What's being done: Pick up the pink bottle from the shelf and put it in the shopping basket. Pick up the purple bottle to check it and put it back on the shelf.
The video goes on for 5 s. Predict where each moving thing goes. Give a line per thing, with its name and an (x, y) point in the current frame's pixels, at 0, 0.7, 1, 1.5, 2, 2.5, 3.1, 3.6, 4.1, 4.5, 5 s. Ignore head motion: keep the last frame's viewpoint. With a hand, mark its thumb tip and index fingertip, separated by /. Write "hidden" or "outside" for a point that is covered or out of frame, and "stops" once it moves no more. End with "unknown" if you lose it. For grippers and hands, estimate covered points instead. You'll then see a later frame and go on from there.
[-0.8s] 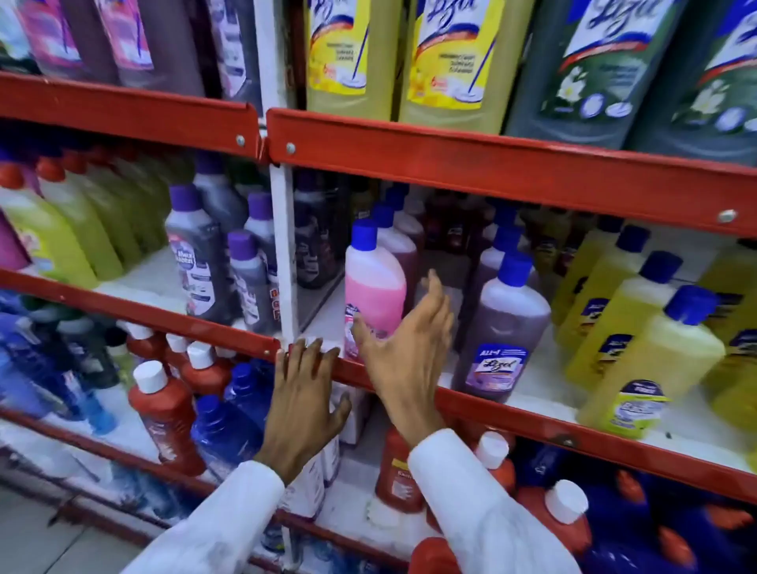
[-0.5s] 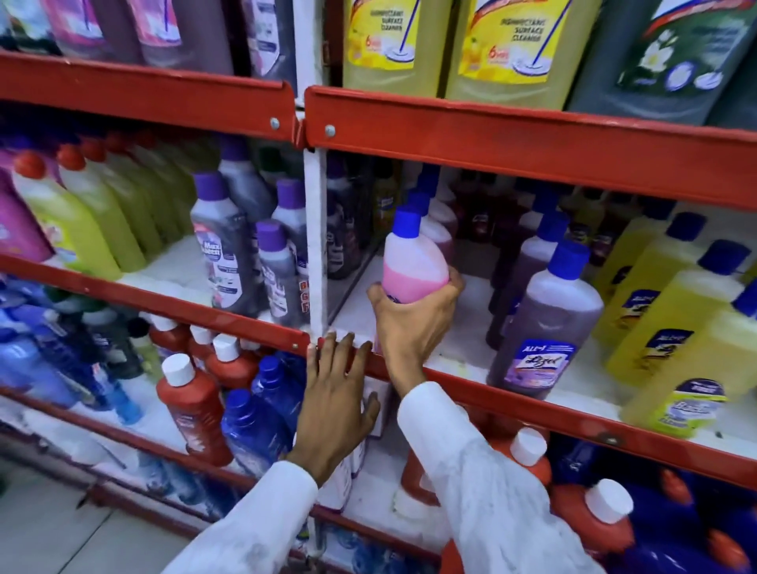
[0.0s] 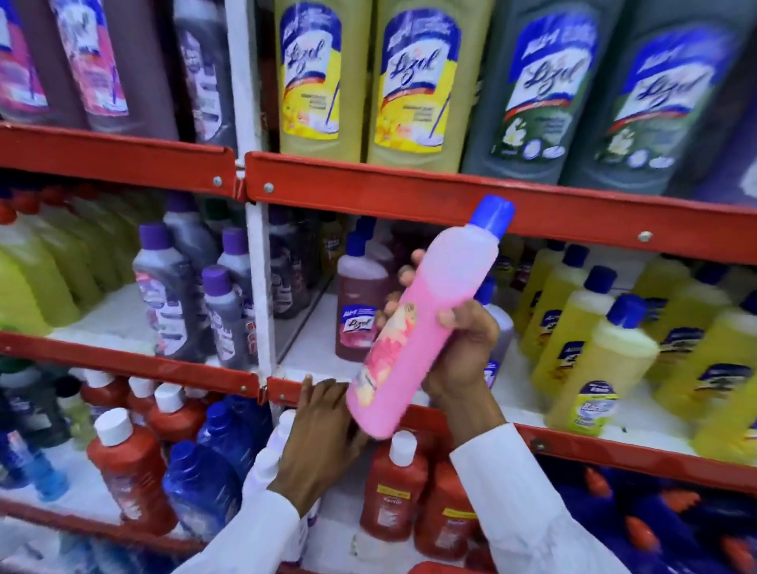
pink cleaner bottle with blue cap: (423, 317) (497, 331) (524, 409) outside outside stops
purple Lizol bottle with blue cap: (493, 335) (493, 335) (493, 335) (493, 335) (493, 335) (493, 335) (476, 344) (552, 333) (564, 331) (517, 321) (467, 343)
left hand: (365, 427)/(361, 401) (372, 426)/(371, 389) (416, 497)/(416, 402) outside outside outside/(492, 535) (421, 434)/(415, 408) stops
right hand: (434, 323)/(400, 271) (455, 331)/(508, 272) (483, 426)/(536, 345) outside outside (525, 556)/(517, 535) (433, 356)/(494, 342) (543, 345)/(517, 292) (547, 329)/(544, 297) (470, 317)/(547, 300) (429, 345)/(493, 320)

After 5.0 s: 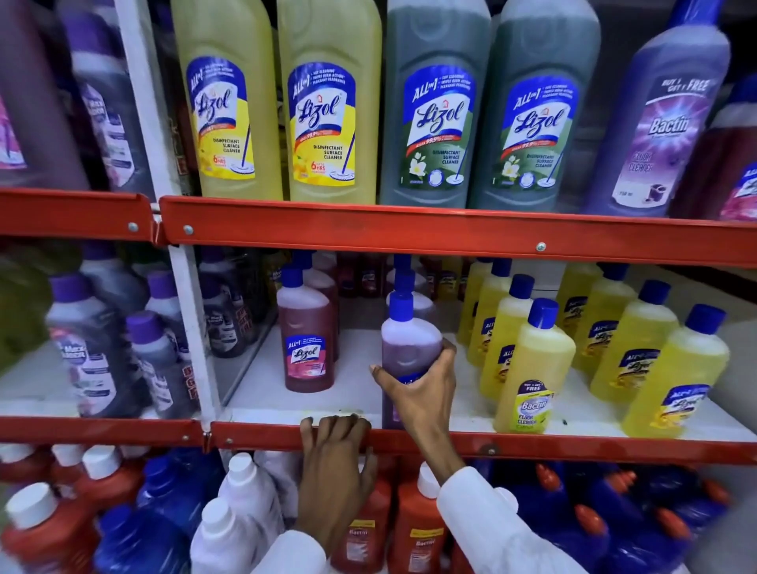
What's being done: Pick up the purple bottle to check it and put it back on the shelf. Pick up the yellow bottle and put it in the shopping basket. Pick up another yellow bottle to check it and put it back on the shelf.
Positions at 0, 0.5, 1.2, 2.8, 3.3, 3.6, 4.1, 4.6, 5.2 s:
yellow Bactin bottle with blue cap: (535, 369) (535, 369) (542, 361) (617, 528) outside outside outside hidden hidden
yellow Lizol bottle with blue cap: (677, 374) (677, 374) (677, 374) (677, 374) (677, 374) (677, 374) (677, 374) (662, 369) outside
left hand: (372, 458)/(370, 435) (376, 460)/(369, 425) (489, 465)/(486, 439) outside outside unknown
right hand: (371, 368)/(430, 336) (387, 375)/(448, 341) (503, 378)/(551, 354) (582, 545)/(618, 501) outside outside (637, 504)/(637, 489) (634, 388)/(701, 365) outside/(709, 327)

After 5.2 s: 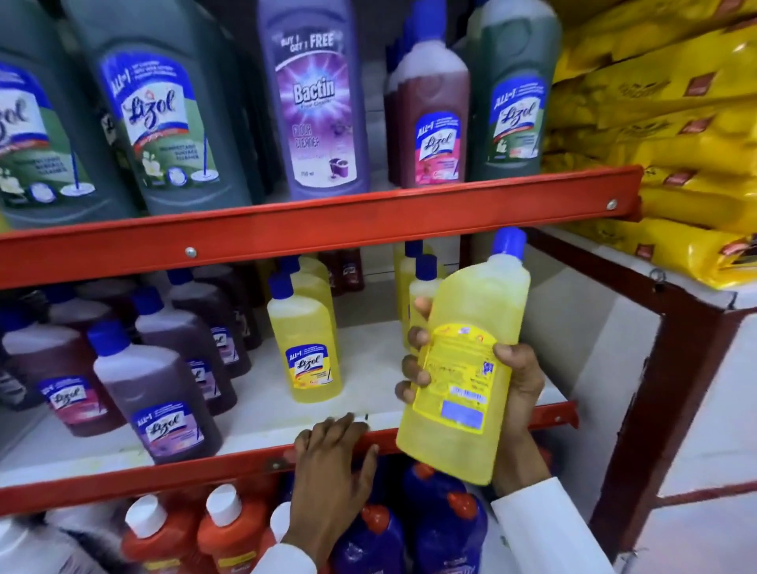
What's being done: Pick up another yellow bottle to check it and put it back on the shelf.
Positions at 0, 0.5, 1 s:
yellow Lizol bottle with blue cap: (467, 359) (494, 338) (455, 346)
right hand: (482, 349)/(405, 308) (448, 342)/(499, 316) (416, 355)/(483, 328)

